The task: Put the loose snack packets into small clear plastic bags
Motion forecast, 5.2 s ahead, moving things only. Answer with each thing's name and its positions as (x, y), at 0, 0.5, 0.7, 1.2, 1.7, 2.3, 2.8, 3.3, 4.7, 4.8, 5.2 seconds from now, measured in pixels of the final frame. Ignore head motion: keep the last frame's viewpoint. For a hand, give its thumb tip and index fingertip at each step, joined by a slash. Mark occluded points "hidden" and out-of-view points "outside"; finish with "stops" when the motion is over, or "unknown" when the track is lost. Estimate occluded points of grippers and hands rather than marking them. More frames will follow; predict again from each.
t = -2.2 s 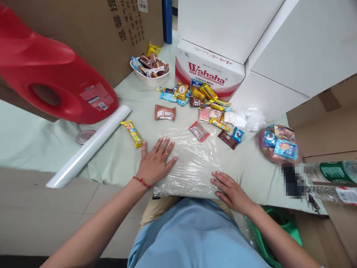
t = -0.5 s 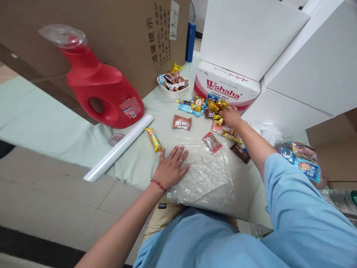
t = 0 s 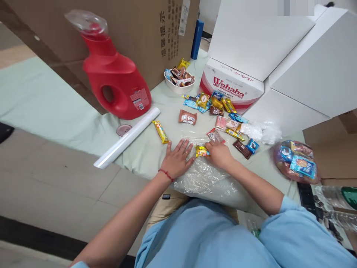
clear plastic wrap sheet: (204, 170) (204, 170) (204, 170) (204, 170) (205, 166) (199, 152) (205, 157) (202, 154) stops
pair of yellow snack bars: (202, 151) (200, 158) (201, 160) (203, 160) stops
left hand: (194, 158)/(194, 144) (192, 156)/(195, 145) (191, 155)/(194, 145) (189, 154)/(191, 142) (178, 184)/(185, 179) (176, 145)/(175, 144) (194, 148)/(194, 149) (180, 141)/(176, 133) (186, 156)/(183, 157) (183, 150)/(179, 154) (176, 154)/(177, 150)
right hand: (208, 155)/(206, 150) (203, 164)/(199, 151) (205, 165)/(200, 156) (209, 169)/(207, 154) (230, 185)/(224, 184) (222, 154)/(221, 156) (221, 155)/(222, 158) (224, 155)/(224, 161) (208, 153)/(208, 156) (209, 150)/(210, 154) (208, 150)/(206, 154)

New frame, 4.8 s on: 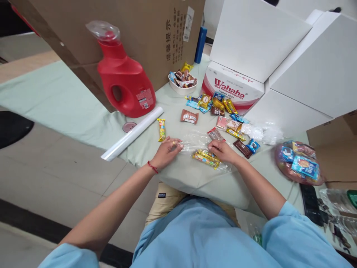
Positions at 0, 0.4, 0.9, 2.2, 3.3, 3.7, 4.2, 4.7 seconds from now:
clear plastic wrap sheet: (201, 150) (203, 152) (208, 153) (200, 153) (214, 162) (211, 162) (201, 155) (194, 155)
pair of yellow snack bars: (206, 158) (204, 158) (209, 160) (203, 154) (209, 161) (209, 161) (201, 155) (194, 155)
left hand: (183, 146)/(179, 151) (176, 149)/(177, 145) (205, 161)/(211, 156) (180, 151)/(185, 151) (204, 170)/(210, 160) (204, 172)/(211, 160) (205, 173)/(212, 161) (194, 180)/(204, 173)
right hand: (208, 147)/(209, 151) (207, 148)/(206, 152) (212, 142)/(210, 145) (201, 163)/(192, 159) (224, 180)/(217, 174) (223, 168)/(223, 169) (210, 154)/(211, 156) (199, 158)/(195, 156)

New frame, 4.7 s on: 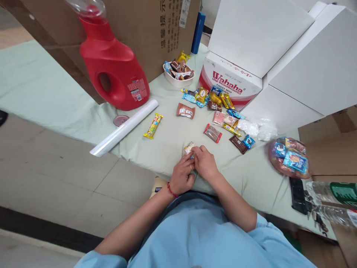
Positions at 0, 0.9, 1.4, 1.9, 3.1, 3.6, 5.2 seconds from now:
clear plastic wrap sheet: (190, 150) (198, 144) (201, 143) (217, 159) hidden (318, 134) (318, 134)
pair of yellow snack bars: (190, 150) (198, 144) (201, 143) (217, 159) hidden (318, 134) (318, 134)
plastic-wrapped bowl of snacks: (289, 158) (289, 158) (289, 158) (289, 158) (289, 158) (291, 154) (303, 132)
left hand: (190, 175)/(200, 168) (183, 163)/(184, 157) (198, 158)/(201, 144) (215, 153)/(210, 149) (189, 162)/(191, 159) (188, 163)/(191, 160) (190, 161)/(193, 159)
right hand: (195, 154)/(191, 152) (202, 150)/(201, 144) (202, 154)/(201, 144) (220, 158)/(218, 152) unknown

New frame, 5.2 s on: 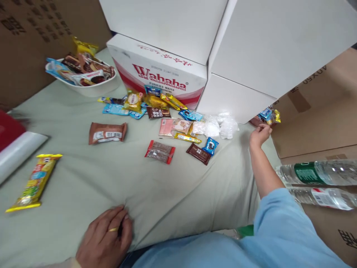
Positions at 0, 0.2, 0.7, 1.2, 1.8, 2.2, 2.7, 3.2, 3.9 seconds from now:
crumpled clear plastic wrap: (205, 127) (213, 128) (178, 153) (157, 188) (143, 197) (173, 190) (167, 196) (170, 197) (169, 194)
left hand: (127, 213)/(129, 212) (127, 214)/(129, 212) (127, 223)/(129, 211) (128, 207)/(133, 203) (111, 220)/(124, 214) (108, 220)/(118, 220) (155, 231)/(158, 223) (142, 215)/(154, 221) (100, 225)/(93, 222)
right hand: (257, 127)/(256, 121) (229, 128)/(226, 124) (175, 159)/(180, 158) (164, 191)/(173, 188) (147, 207)/(150, 201) (177, 181)/(184, 179) (174, 186)/(181, 181) (181, 188)/(189, 183) (200, 179)/(207, 176)

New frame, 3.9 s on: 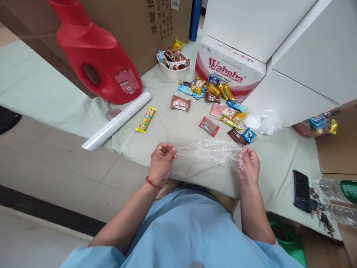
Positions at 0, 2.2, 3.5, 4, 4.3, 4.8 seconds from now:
crumpled clear plastic wrap: (213, 153) (232, 149) (210, 142) (206, 139) (203, 143) (200, 141)
left hand: (179, 149)/(172, 148) (237, 172)/(230, 168) (205, 153)/(202, 158) (177, 131)/(175, 132) (181, 142)/(181, 146) (178, 137)/(179, 145)
right hand: (242, 148)/(244, 152) (240, 133)/(238, 138) (217, 153)/(219, 154) (217, 145)/(219, 148) (205, 144)/(206, 149) (220, 145)/(222, 149)

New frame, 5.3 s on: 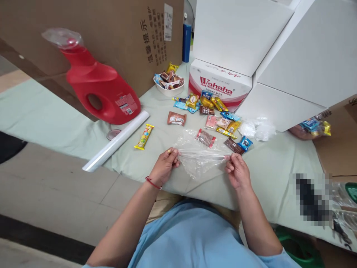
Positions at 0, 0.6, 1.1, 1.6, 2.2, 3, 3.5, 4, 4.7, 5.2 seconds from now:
crumpled clear plastic wrap: (202, 157) (203, 156) (198, 163) (197, 170) (208, 173) (199, 169) (201, 168) (196, 164) (196, 169) (196, 169)
left hand: (180, 149)/(178, 155) (182, 143)/(181, 150) (178, 155)/(172, 161) unknown
right hand: (232, 154)/(234, 158) (235, 150)/(235, 154) (224, 149)/(228, 152) (224, 151)/(228, 154) (223, 153)/(225, 157) (223, 156)/(225, 159) (224, 155)/(225, 159) (225, 155)/(226, 159) (235, 155)/(234, 159) (230, 137)/(231, 134)

